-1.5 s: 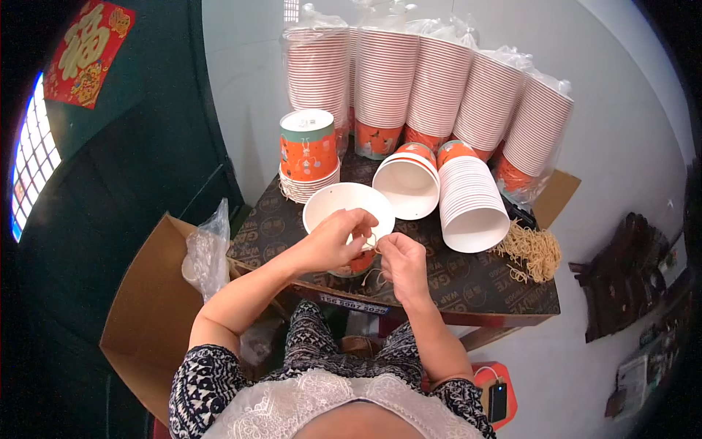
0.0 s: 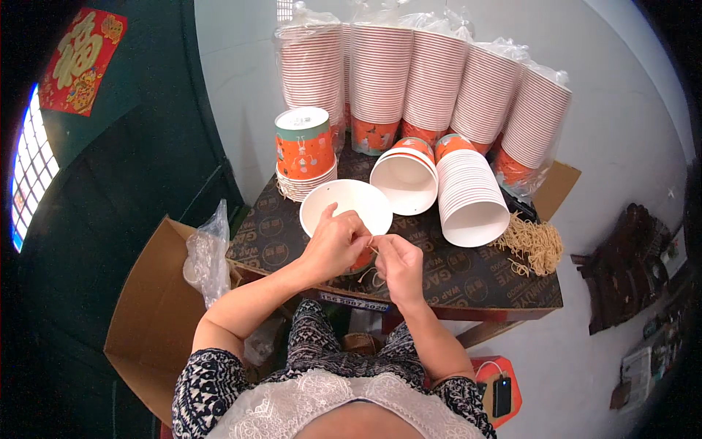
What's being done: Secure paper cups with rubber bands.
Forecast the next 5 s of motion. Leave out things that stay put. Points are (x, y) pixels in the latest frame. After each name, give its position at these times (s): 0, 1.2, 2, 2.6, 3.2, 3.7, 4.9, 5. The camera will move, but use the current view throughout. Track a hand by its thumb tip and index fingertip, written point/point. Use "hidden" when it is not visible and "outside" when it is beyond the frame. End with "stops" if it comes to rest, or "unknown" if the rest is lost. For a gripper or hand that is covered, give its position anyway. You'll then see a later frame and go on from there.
tan elastic string: (372, 245) (369, 243) (367, 241) (370, 243) (378, 260) (389, 270) (382, 236) (381, 237)
left hand: (366, 240)/(360, 242) (365, 241)/(359, 242) (362, 236)/(358, 241) (361, 240)/(358, 243) (348, 237)/(345, 237) (296, 224)/(308, 216) (353, 284)/(360, 266) (358, 286)/(366, 272)
right hand: (379, 240)/(368, 246) (379, 242)/(368, 241) (372, 244)/(373, 244) (374, 242)/(374, 241) (399, 277)/(395, 273) (411, 286)/(408, 287) (393, 243)/(379, 249) (390, 246)/(377, 252)

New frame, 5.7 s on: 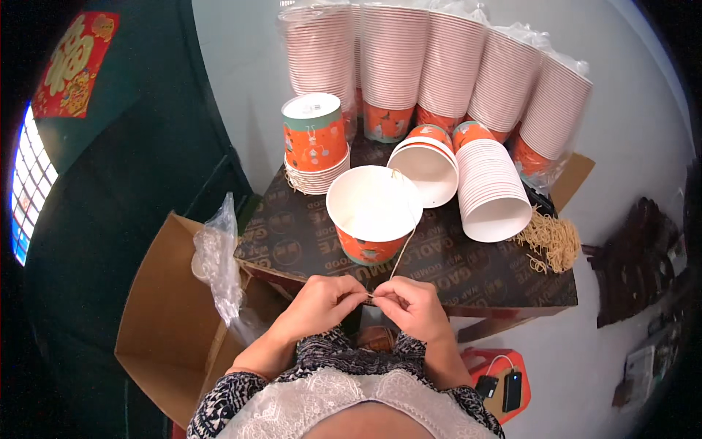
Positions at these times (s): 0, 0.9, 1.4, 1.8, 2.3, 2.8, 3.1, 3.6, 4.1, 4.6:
orange paper cup with white inside: (373, 214) (351, 226) stops
tan elastic string: (406, 244) (403, 222) (406, 224) (377, 255) (372, 257) (407, 213) (403, 217) stops
left hand: (362, 297)/(363, 292) (354, 257)/(349, 248) (386, 268)/(375, 294) (378, 270)/(370, 289) (371, 279)/(366, 282) (358, 279)/(357, 281) (347, 275)/(347, 277) (353, 257)/(358, 246) (374, 261)/(373, 259) (356, 240)/(358, 229)
right hand: (378, 299)/(379, 291) (406, 270)/(408, 271) (404, 277)/(405, 277) (388, 286)/(391, 285) (381, 281)/(384, 279) (405, 249)/(409, 246) (390, 259)/(393, 256) (389, 257)/(392, 256) (389, 262)/(394, 262) (389, 255)/(393, 255)

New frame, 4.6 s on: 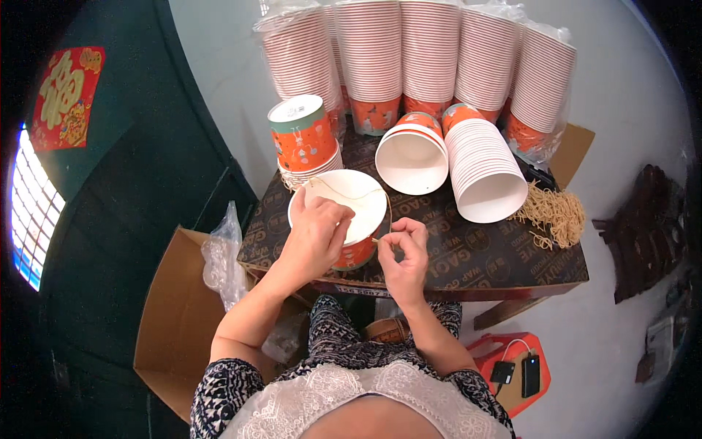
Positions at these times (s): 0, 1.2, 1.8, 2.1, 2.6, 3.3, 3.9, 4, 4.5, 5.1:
tan elastic string: (388, 204) (389, 206) (389, 206) (391, 205) (389, 204) (390, 198) (390, 205) (391, 209) (382, 207) (382, 222)
left hand: (347, 231)/(347, 220) (368, 251)/(367, 245) (365, 239)/(357, 237) (354, 225)/(346, 226) (349, 221)/(347, 220) (363, 233)/(363, 236) (366, 226)/(356, 234) (367, 225)/(359, 231) (376, 235)/(376, 233) (378, 233)/(376, 231)
right hand: (383, 243)/(386, 243) (379, 250)/(383, 249) (379, 248)/(382, 248) (381, 244)/(385, 243) (379, 243)/(383, 241) (375, 244)/(381, 242) (379, 248)/(381, 245) (383, 247)/(383, 244) (397, 211)/(389, 201) (390, 224)/(390, 221)

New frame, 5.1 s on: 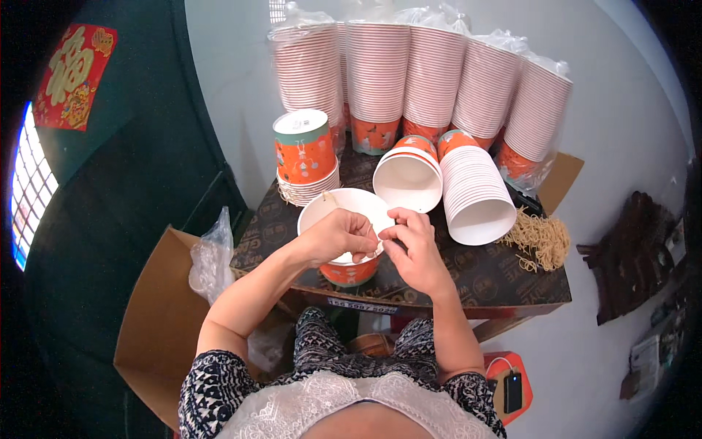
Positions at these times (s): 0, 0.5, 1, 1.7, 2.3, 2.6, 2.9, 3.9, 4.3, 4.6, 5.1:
tan elastic string: (378, 239) (374, 244) (371, 238) (374, 245) (374, 250) (371, 248) (377, 250) (370, 246) (373, 245) (374, 241) (371, 253)
left hand: (375, 249)/(372, 247) (371, 251)/(368, 244) (369, 245)/(368, 236) (370, 243)/(369, 241) (365, 231)/(360, 235) (367, 230)/(363, 235) (371, 237)/(367, 240) (371, 242)/(366, 239) (361, 251)/(359, 248) (360, 266)/(363, 262) (364, 254)/(367, 253)
right hand: (386, 241)/(386, 238) (379, 252)/(383, 250) (379, 244)/(377, 238) (381, 249)/(386, 245) (387, 265)/(391, 262) (385, 263)/(383, 265) (389, 259)/(392, 257) (378, 255)/(378, 256) (381, 256)/(382, 258) (379, 254)/(382, 255) (373, 260)/(376, 258)

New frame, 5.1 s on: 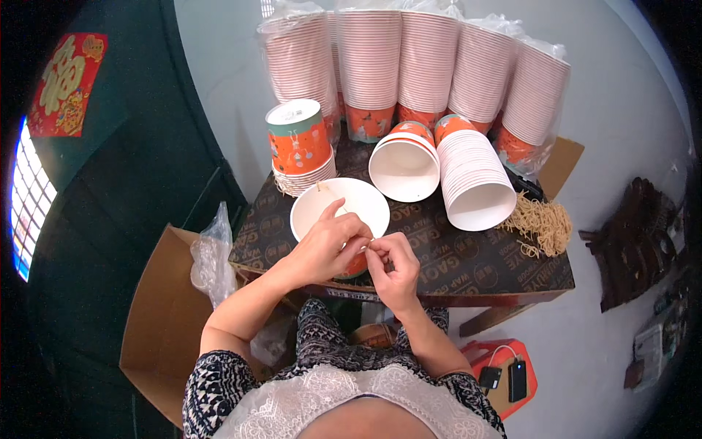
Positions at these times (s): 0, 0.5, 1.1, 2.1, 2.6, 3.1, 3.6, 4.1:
orange paper cup with white inside: (340, 222) (343, 220) (344, 221) (334, 209) (263, 206) (221, 111) (295, 105) (301, 133)
tan elastic string: (367, 241) (370, 237) (369, 224) (362, 204) hidden hidden hidden hidden
left hand: (360, 243)/(363, 242) (361, 253)/(364, 247) (357, 257)/(357, 254) (303, 264)/(284, 235) (243, 236)/(219, 218) (233, 130)/(180, 111) (294, 145)/(301, 81) (312, 171)/(317, 120)
right hand: (370, 248)/(373, 246) (376, 245)/(373, 247) (387, 241)/(387, 242) (370, 254)/(369, 249) (359, 256)/(363, 228) (390, 254)/(392, 245) (389, 257)/(390, 256) (386, 259)/(387, 260)

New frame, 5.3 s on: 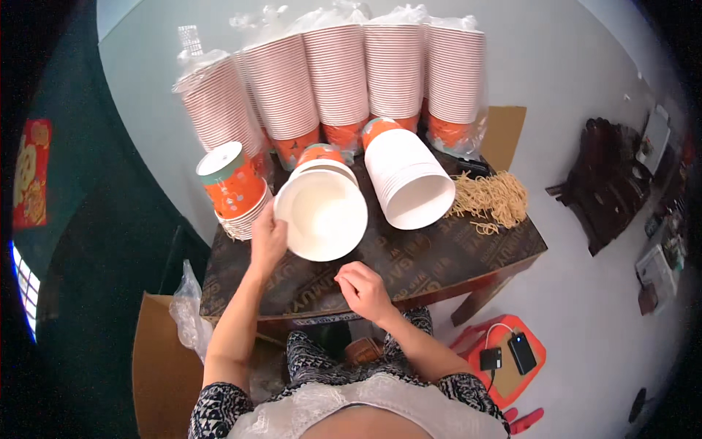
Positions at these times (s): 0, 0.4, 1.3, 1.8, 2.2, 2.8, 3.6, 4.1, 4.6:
orange paper cup with white inside: (320, 215) (283, 247) stops
tan elastic string: hidden hidden (397, 266) (340, 297) (328, 290) (338, 276) (335, 301) stops
left hand: (277, 221)/(281, 194) (242, 247)/(253, 236) (248, 299)/(244, 286) (333, 298)/(332, 294) (268, 298)/(280, 301) (277, 290)/(285, 288) (309, 296)/(310, 298) (316, 302)/(315, 305) (307, 296)/(307, 303)
right hand: (340, 279)/(341, 279) (455, 234)/(455, 233) (414, 251)/(413, 248) (344, 282)/(342, 284) (383, 264)/(375, 268) (413, 256)/(412, 257) (344, 300)/(341, 303) (331, 307)/(323, 307) (333, 304)/(331, 304)

